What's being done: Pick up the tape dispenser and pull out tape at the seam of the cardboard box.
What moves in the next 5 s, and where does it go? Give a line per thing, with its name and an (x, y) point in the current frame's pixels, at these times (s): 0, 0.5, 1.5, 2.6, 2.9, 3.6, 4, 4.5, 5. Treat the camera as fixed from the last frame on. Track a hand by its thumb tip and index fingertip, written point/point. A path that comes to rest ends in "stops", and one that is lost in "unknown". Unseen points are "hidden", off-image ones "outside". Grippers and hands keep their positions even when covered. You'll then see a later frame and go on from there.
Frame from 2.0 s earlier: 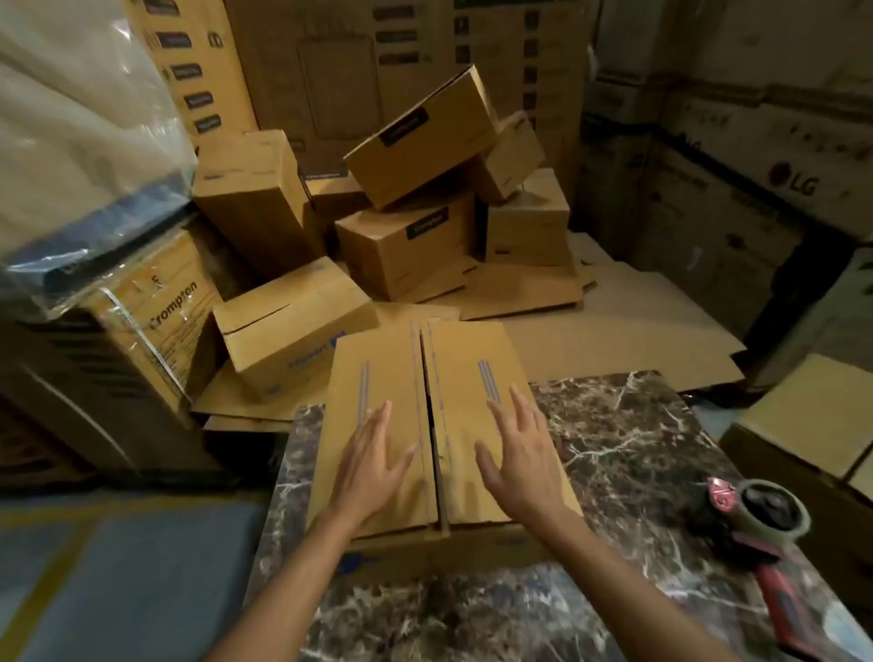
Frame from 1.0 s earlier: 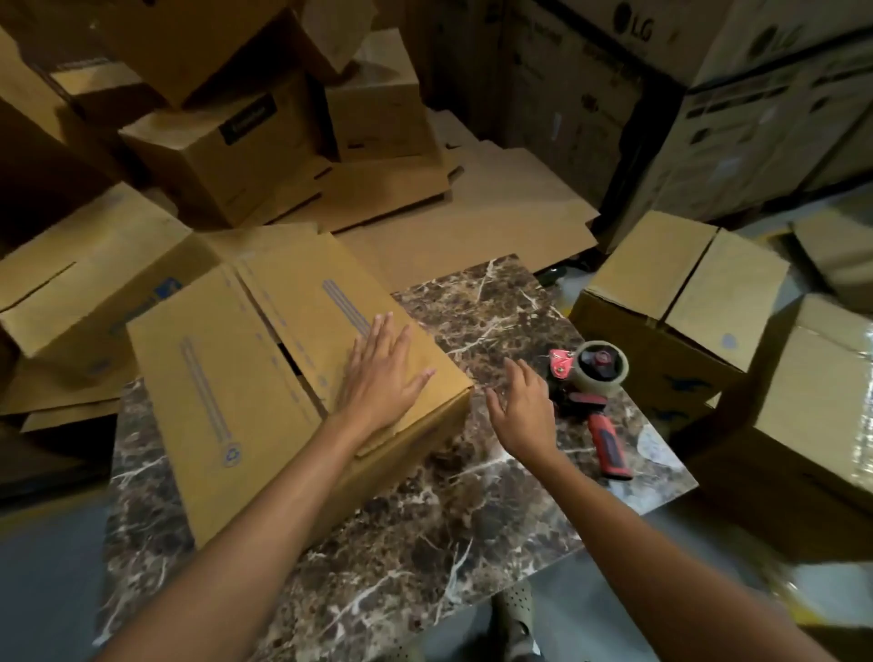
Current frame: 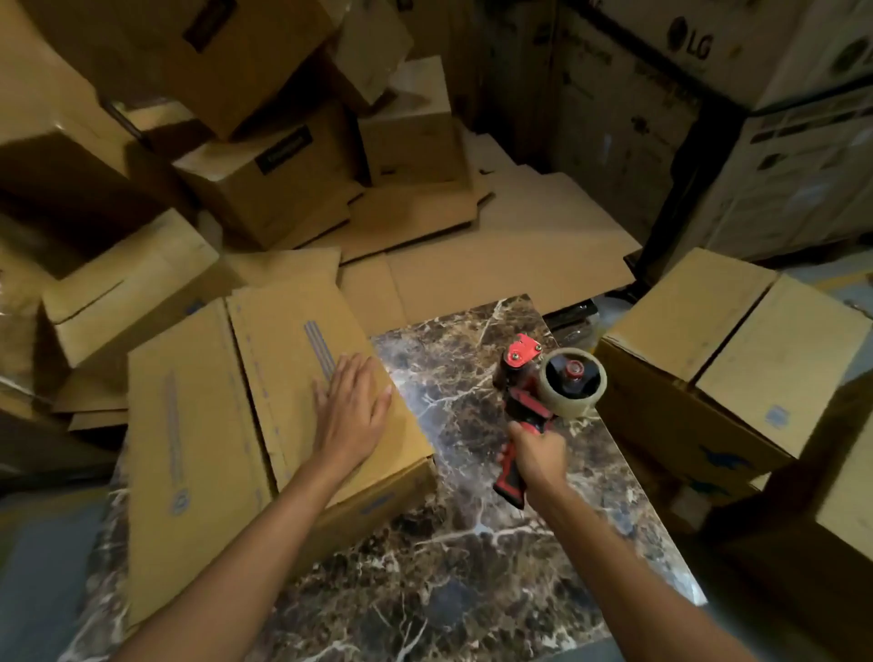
brown cardboard box with blue print: (259, 430) (270, 419) (315, 434) (370, 446) stops
red and black tape dispenser: (539, 403) (321, 337) (329, 355) (237, 399) (227, 408) (224, 415) (214, 419) (225, 431) (220, 434)
left hand: (387, 384)/(371, 358) (208, 338)/(202, 323) (201, 381)/(173, 366) (223, 440)/(217, 439) (211, 463)/(212, 456) (181, 450)/(191, 444) (179, 457)/(182, 453) (181, 471)/(178, 471) (203, 488)/(202, 463)
right hand: (505, 433)/(507, 447) (296, 383)/(295, 399) (321, 403)/(321, 402) (253, 444)/(271, 446) (251, 444)/(264, 443) (235, 443)/(256, 439) (217, 447)/(250, 438) (242, 452)/(271, 440) (241, 455)/(264, 439)

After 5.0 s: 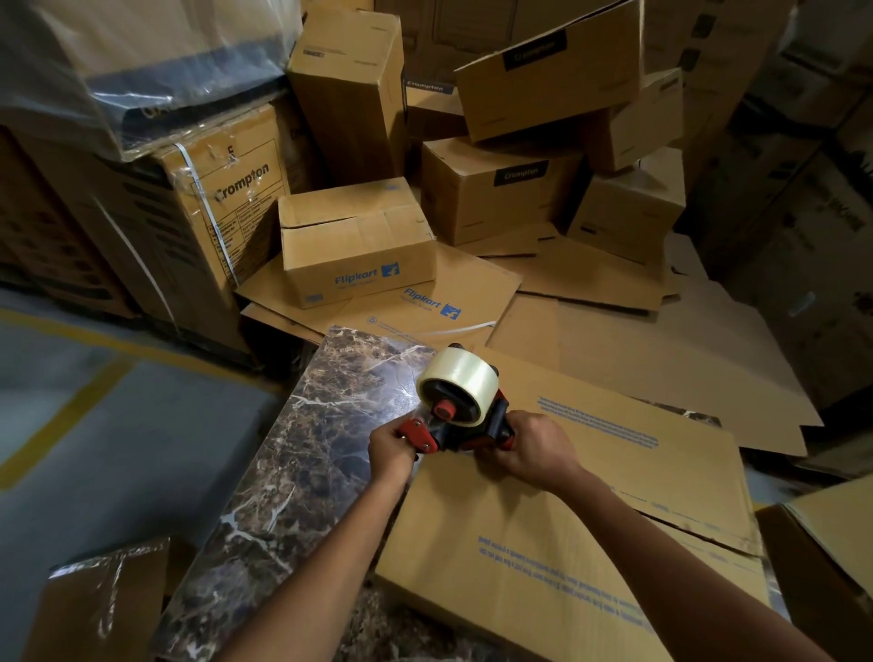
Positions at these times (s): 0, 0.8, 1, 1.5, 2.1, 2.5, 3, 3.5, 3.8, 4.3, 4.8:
brown cardboard box with blue print: (576, 494) (576, 494) (576, 494) (576, 494) (576, 494) (576, 494) (537, 483) (538, 487) (539, 493) (542, 487) (493, 454)
red and black tape dispenser: (460, 412) (466, 416) (510, 433) (516, 437) (470, 404) (509, 428) (513, 428) (557, 449) (563, 455) (589, 467) (530, 439)
left hand: (408, 446)/(430, 428) (431, 464)/(438, 457) (431, 464)/(432, 430) (473, 465)/(468, 420) (430, 423)/(429, 392) (439, 426)/(429, 383) (463, 448)/(463, 413) (496, 469)/(497, 427) (505, 471)/(499, 429) (532, 489)/(531, 447) (485, 459)/(477, 432)
right hand: (480, 444)/(505, 441) (490, 456)/(505, 460) (537, 475)/(562, 478) (546, 481)/(557, 483) (487, 444)/(507, 445) (521, 464)/(536, 463) (534, 467)/(548, 469) (574, 492)/(584, 487) (588, 497)/(609, 501) (615, 512)/(627, 506) (554, 476)/(567, 467)

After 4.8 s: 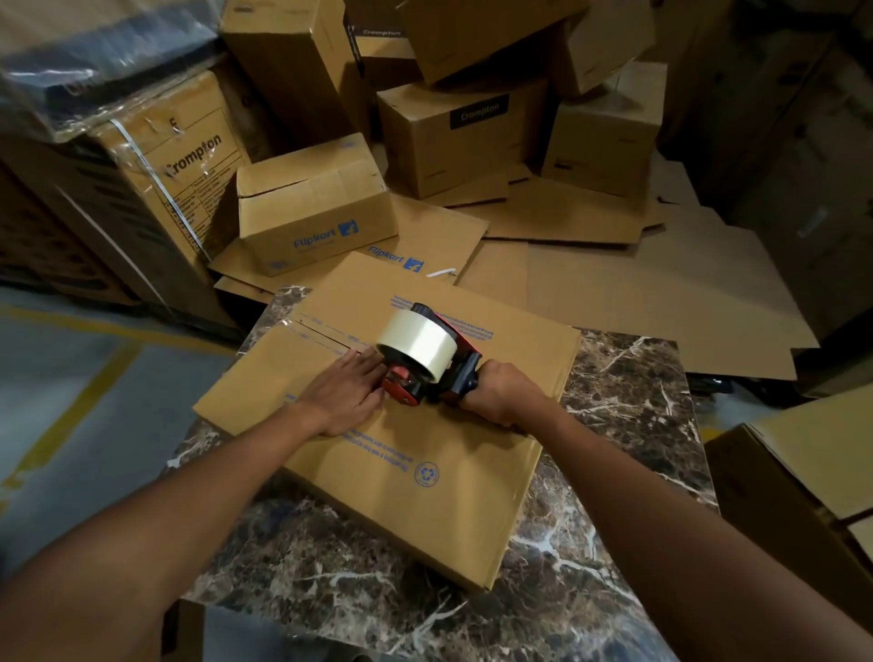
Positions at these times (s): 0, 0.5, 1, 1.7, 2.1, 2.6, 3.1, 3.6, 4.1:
red and black tape dispenser: (427, 363) (465, 372) (496, 385) (517, 393) (538, 399) (564, 412) (588, 423) (626, 462) (629, 475)
left hand: (386, 386)/(391, 365) (399, 390)/(406, 350) (406, 396)/(416, 353) (458, 415)/(454, 371) (478, 427)/(477, 383) (534, 478)/(504, 395) (565, 487)/(543, 410) (565, 471)/(556, 409) (576, 422)/(567, 427)
right hand: (446, 395)/(470, 389) (480, 410)/(501, 406) (516, 422)/(543, 423) (541, 431)/(561, 427) (585, 444)/(592, 437) (608, 454)/(623, 456) (636, 468)/(653, 470) (676, 504)/(687, 492) (680, 512)/(702, 514)

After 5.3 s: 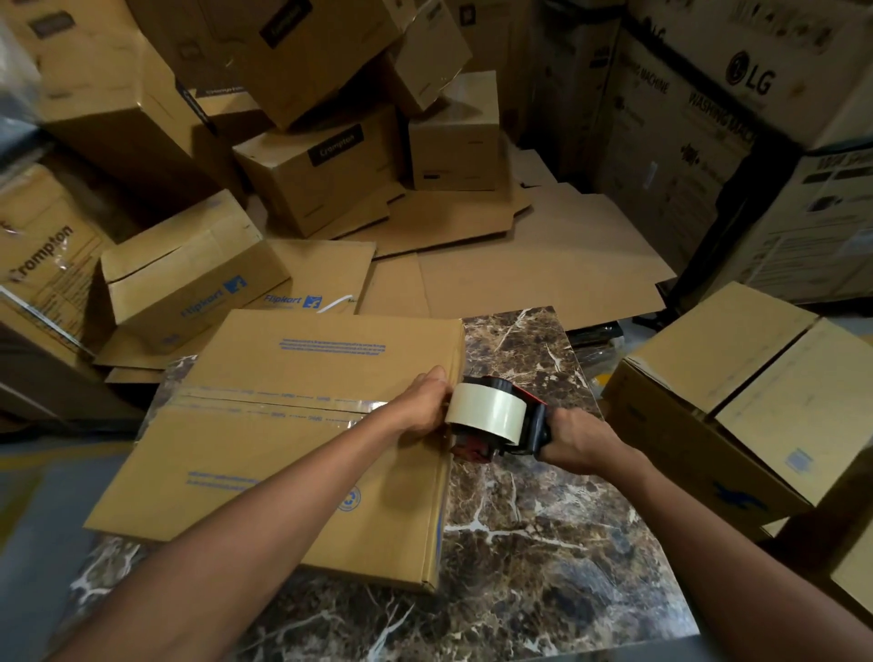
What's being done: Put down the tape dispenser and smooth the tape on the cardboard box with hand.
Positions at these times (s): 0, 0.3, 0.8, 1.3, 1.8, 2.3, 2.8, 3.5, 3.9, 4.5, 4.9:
red and black tape dispenser: (498, 420) (536, 429) (554, 466) stops
left hand: (440, 400)/(442, 399) (466, 415)/(465, 420) (463, 414)/(465, 420) (466, 412)/(467, 420) (465, 408)/(465, 413) (465, 409)/(465, 416) (464, 408)/(464, 414) (437, 438)/(455, 403) (434, 439)/(454, 403) (413, 445)/(415, 390) (411, 444)/(411, 390)
right hand: (536, 446)/(541, 436) (560, 480)/(561, 472) (533, 499)/(542, 516) (496, 411)/(497, 451) (457, 415)/(452, 419) (464, 420)/(458, 418) (465, 418)/(463, 415) (456, 423)/(454, 423) (478, 409)/(466, 413) (430, 400)/(462, 411) (445, 399)/(460, 414)

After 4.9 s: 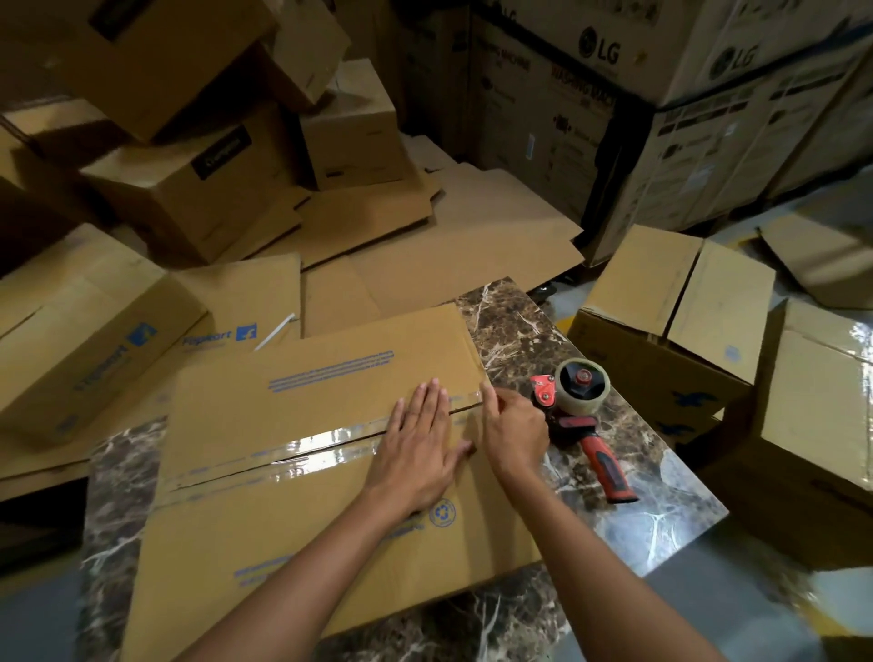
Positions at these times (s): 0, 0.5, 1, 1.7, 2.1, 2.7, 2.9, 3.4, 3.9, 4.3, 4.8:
left hand: (467, 438)/(442, 386) (469, 437)/(441, 385) (469, 435)/(443, 385) (449, 448)/(419, 401) (449, 443)/(406, 414) (433, 437)/(391, 417) (437, 458)/(404, 417) (417, 466)/(410, 455) (388, 484)/(378, 428) (249, 461)/(183, 437) (186, 477)/(190, 490)
right hand: (483, 383)/(493, 395) (491, 389)/(495, 389) (478, 381)/(493, 398) (478, 387)/(486, 367) (435, 410)/(490, 361) (444, 423)/(436, 395) (442, 442)/(433, 431) (439, 442)/(443, 439) (427, 435)/(434, 432) (340, 449)/(389, 401) (297, 441)/(336, 388)

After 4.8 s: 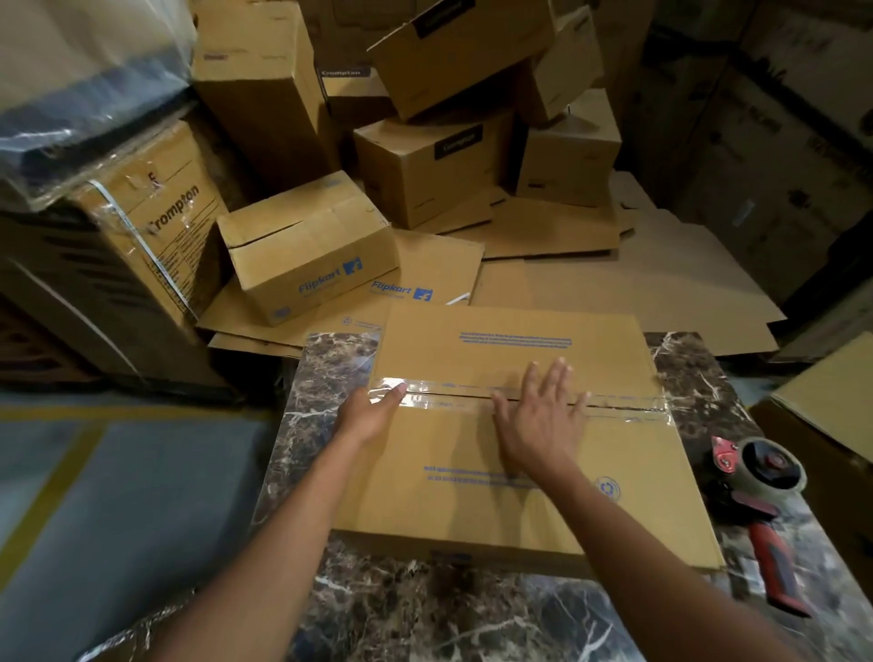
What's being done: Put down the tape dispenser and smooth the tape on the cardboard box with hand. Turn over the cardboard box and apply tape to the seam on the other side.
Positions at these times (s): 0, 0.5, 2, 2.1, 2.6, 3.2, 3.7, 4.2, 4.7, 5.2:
brown cardboard box with blue print: (521, 412) (520, 407) (536, 365) (544, 368) stops
red and black tape dispenser: (757, 501) (757, 501) (757, 501) (757, 501) (750, 489) (724, 498) (733, 412) (533, 382) (446, 412) (488, 418)
left hand: (408, 380)/(388, 394) (381, 389)/(374, 399) (556, 479)/(533, 451) (569, 480)/(544, 449) (692, 428)/(672, 401) (702, 436)/(664, 398) (650, 392)/(655, 398) (495, 410)/(514, 400) (402, 444)/(419, 440) (377, 440)/(373, 405)
right hand: (500, 391)/(540, 363) (420, 424)/(442, 385) (588, 481)/(593, 419) (606, 484)/(608, 425) (764, 507)/(770, 499) (733, 531)/(725, 531) (759, 464)/(778, 470) (593, 441)/(608, 442) (499, 456)/(517, 451) (530, 456)/(541, 454)

